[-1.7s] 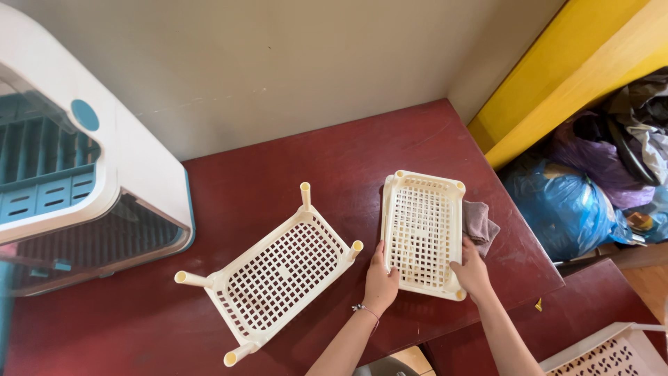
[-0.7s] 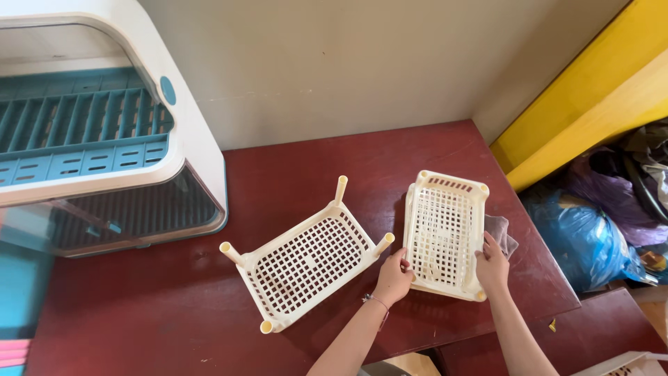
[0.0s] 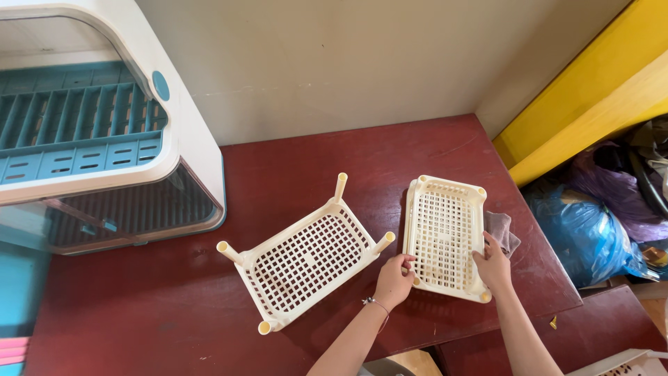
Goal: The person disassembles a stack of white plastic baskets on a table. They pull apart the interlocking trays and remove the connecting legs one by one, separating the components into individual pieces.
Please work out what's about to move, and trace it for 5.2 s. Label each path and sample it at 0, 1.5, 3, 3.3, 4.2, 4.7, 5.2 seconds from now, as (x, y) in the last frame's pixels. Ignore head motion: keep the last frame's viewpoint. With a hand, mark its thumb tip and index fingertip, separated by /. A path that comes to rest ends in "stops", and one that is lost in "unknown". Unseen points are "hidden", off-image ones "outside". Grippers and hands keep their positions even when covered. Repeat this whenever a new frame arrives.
white perforated tray with short feet: (309, 261) (314, 261) (319, 226) (321, 222) (342, 229) (321, 221) (314, 219)
white plastic leg tube: (383, 244) (395, 247) (357, 235) (375, 236) (374, 238) (369, 232) (361, 237)
white plastic leg tube: (340, 187) (359, 198) (417, 215) (424, 217) (453, 251) (424, 220) (415, 233)
white plastic leg tube: (230, 254) (234, 217) (302, 171) (307, 155) (360, 185) (318, 160) (318, 166)
white plastic leg tube: (267, 327) (248, 275) (244, 171) (250, 157) (300, 166) (266, 147) (266, 151)
left hand: (412, 273)/(413, 260) (337, 294)/(345, 283) (363, 273)/(351, 257) (364, 277)/(354, 260) (375, 277)/(359, 260) (366, 268)/(345, 257) (363, 269)/(345, 255)
right hand: (475, 255)/(486, 236) (380, 236)/(389, 253) (352, 232)/(360, 216) (370, 216)/(371, 234) (369, 224)/(384, 243) (368, 231)/(372, 223) (377, 219)/(364, 218)

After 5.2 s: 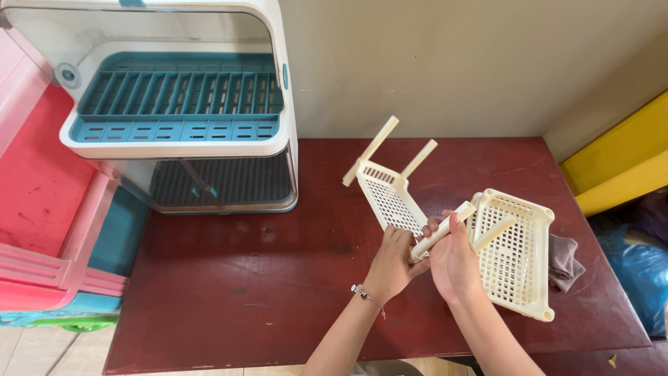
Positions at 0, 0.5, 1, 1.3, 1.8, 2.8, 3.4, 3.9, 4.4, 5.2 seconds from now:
white perforated tray with short feet: (395, 209) (390, 211) (388, 205) (384, 207) (375, 205) (382, 200) (403, 214) (403, 209) (395, 198) (391, 198)
white plastic leg tube: (444, 229) (450, 231) (453, 251) (445, 251) (440, 242) (474, 231) (527, 244) (534, 272) stops
white plastic leg tube: (494, 233) (492, 249) (452, 267) (431, 277) (425, 271) (448, 254) (485, 245) (488, 246) (469, 248) (461, 246)
white plastic leg tube: (420, 158) (418, 173) (417, 166) (408, 180) (396, 182) (410, 158) (426, 167) (432, 168) (428, 164) (432, 185)
white plastic leg tube: (379, 139) (389, 142) (419, 127) (412, 141) (398, 141) (391, 124) (395, 138) (403, 138) (403, 128) (417, 135)
left hand: (432, 262)/(415, 247) (431, 265)/(410, 250) (424, 268)/(414, 249) (418, 271)/(411, 249) (412, 263)/(405, 242) (421, 257)/(404, 240) (436, 260)/(417, 247) (436, 257)/(418, 242) (423, 242)/(404, 225) (418, 231)/(388, 209)
right hand: (459, 215)/(443, 214) (447, 213)/(450, 228) (430, 261)/(431, 244) (426, 265)/(432, 252) (422, 246)/(425, 239) (470, 229)/(461, 215) (527, 242)/(524, 238) (520, 244)/(517, 240) (452, 266)/(440, 255) (430, 262)/(425, 247)

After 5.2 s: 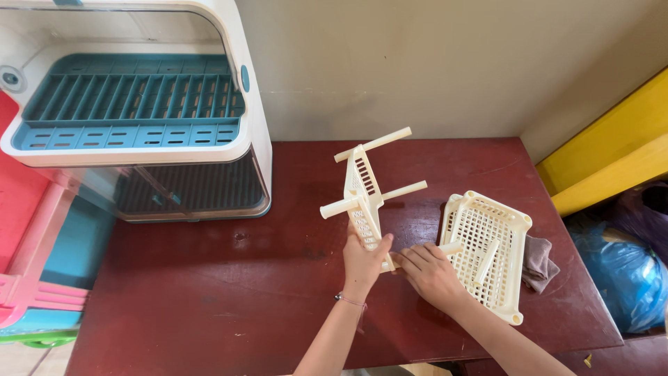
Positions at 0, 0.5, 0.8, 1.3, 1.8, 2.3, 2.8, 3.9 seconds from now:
white perforated tray with short feet: (363, 204) (371, 194) (363, 191) (377, 189) (376, 191) (369, 192) (367, 186) (380, 194)
white plastic leg tube: (433, 253) (421, 269) (420, 258) (419, 267) (416, 267) (413, 266) (415, 258) (433, 273)
white plastic leg tube: (404, 190) (404, 182) (398, 178) (411, 180) (408, 186) (402, 187) (401, 170) (409, 166)
white plastic leg tube: (387, 139) (405, 128) (394, 124) (417, 124) (416, 134) (407, 134) (402, 116) (425, 120)
left hand: (390, 238)/(361, 215) (391, 242)/(365, 210) (384, 235)/(356, 202) (391, 239)/(368, 204) (388, 243)/(367, 208) (386, 239)/(362, 204) (386, 234)/(363, 205) (400, 261)/(369, 221)
right hand: (402, 270)/(397, 254) (398, 273)/(401, 268) (393, 271)/(399, 255) (397, 270)/(403, 256) (388, 269)/(393, 270) (393, 270)/(400, 272) (400, 265)/(398, 256) (406, 278)/(409, 265)

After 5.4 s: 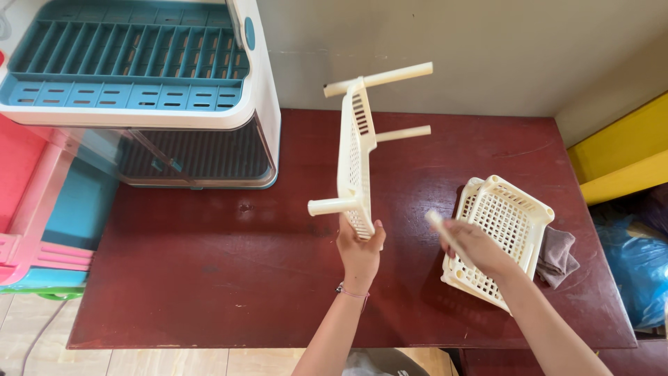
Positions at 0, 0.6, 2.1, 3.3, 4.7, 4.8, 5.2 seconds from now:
white perforated tray with short feet: (355, 162) (385, 173) (378, 184) (383, 180) (380, 165) (366, 164) (368, 163)
white plastic leg tube: (449, 237) (485, 226) (520, 256) stops
white plastic leg tube: (403, 134) (471, 150) (454, 241) (422, 262) (419, 255) (414, 248) (413, 250)
white plastic leg tube: (399, 74) (443, 85) (445, 173) (423, 219) (418, 208) (412, 204) (413, 208)
left hand: (379, 223)/(362, 203) (382, 226)/(370, 201) (302, 211)/(352, 187) (386, 214)/(369, 175) (374, 213)/(364, 166) (367, 207)/(353, 162) (368, 207)/(354, 163)
right hand: (449, 224)/(435, 235) (485, 227)/(490, 223) (421, 250)/(416, 238) (404, 265)/(399, 259) (392, 258)/(405, 248) (392, 257)/(399, 241) (393, 255)/(397, 243)

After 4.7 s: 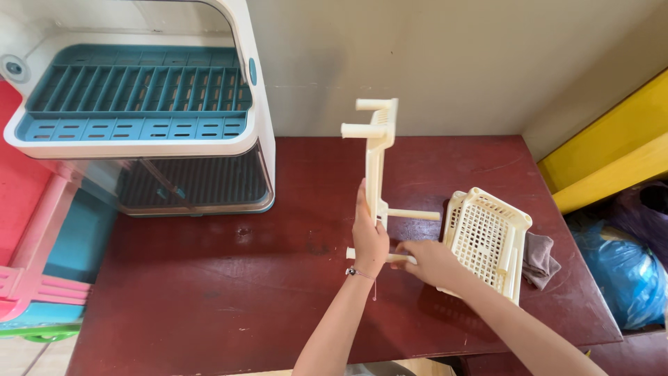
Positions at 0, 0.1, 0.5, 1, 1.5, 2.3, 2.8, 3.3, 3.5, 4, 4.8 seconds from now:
white perforated tray with short feet: (376, 178) (363, 178) (365, 177) (362, 177) (375, 177) (371, 179) (363, 180) (376, 205) (379, 209) (372, 215) (356, 209)
white plastic leg tube: (417, 260) (412, 253) (411, 255) (415, 254) (413, 263) (411, 261) (438, 258) (488, 249) (486, 249) (490, 253) (497, 259)
white plastic leg tube: (413, 214) (407, 212) (408, 216) (410, 211) (412, 219) (415, 216) (410, 212) (444, 250) (449, 257) (440, 262) (418, 264)
left hand: (373, 222)/(362, 180) (366, 218)/(351, 176) (367, 218)/(352, 177) (366, 216)/(349, 176) (373, 221)/(361, 180) (369, 221)/(358, 180) (358, 221)/(346, 181) (367, 239)/(358, 195) (372, 244)/(362, 200) (365, 249)/(356, 204) (341, 244)/(335, 200)
right hand: (393, 265)/(404, 255) (393, 264)/(398, 248) (394, 262)/(396, 250) (403, 264)/(401, 250) (403, 266)/(400, 249) (399, 269)/(402, 255) (434, 246)/(422, 253) (489, 251)/(488, 241) (486, 252)/(487, 242) (497, 245)/(497, 235) (407, 270)/(404, 256)

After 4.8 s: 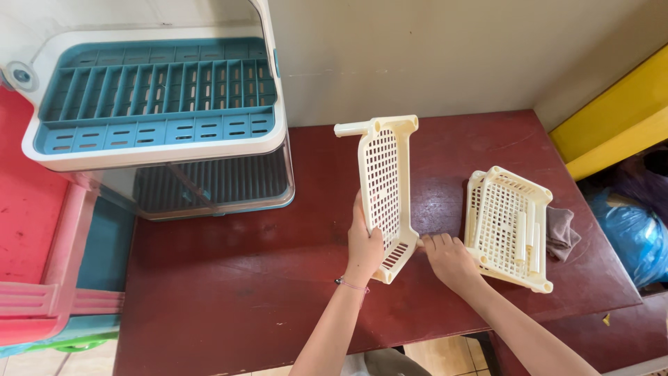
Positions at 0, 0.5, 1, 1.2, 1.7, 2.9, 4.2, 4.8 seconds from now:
white perforated tray with short feet: (386, 195) (394, 199) (389, 194) (403, 196) (386, 186) (405, 188) (406, 188) (391, 185)
white plastic leg tube: (444, 245) (435, 257) (433, 252) (438, 262) (443, 241) (444, 250) (444, 245) (446, 236)
right hand: (433, 252)/(428, 239) (412, 259)/(421, 244) (414, 246)/(417, 240) (414, 244)/(414, 255) (423, 240)/(423, 233) (429, 234)/(426, 241) (418, 231)/(428, 244) (423, 238)/(431, 226)

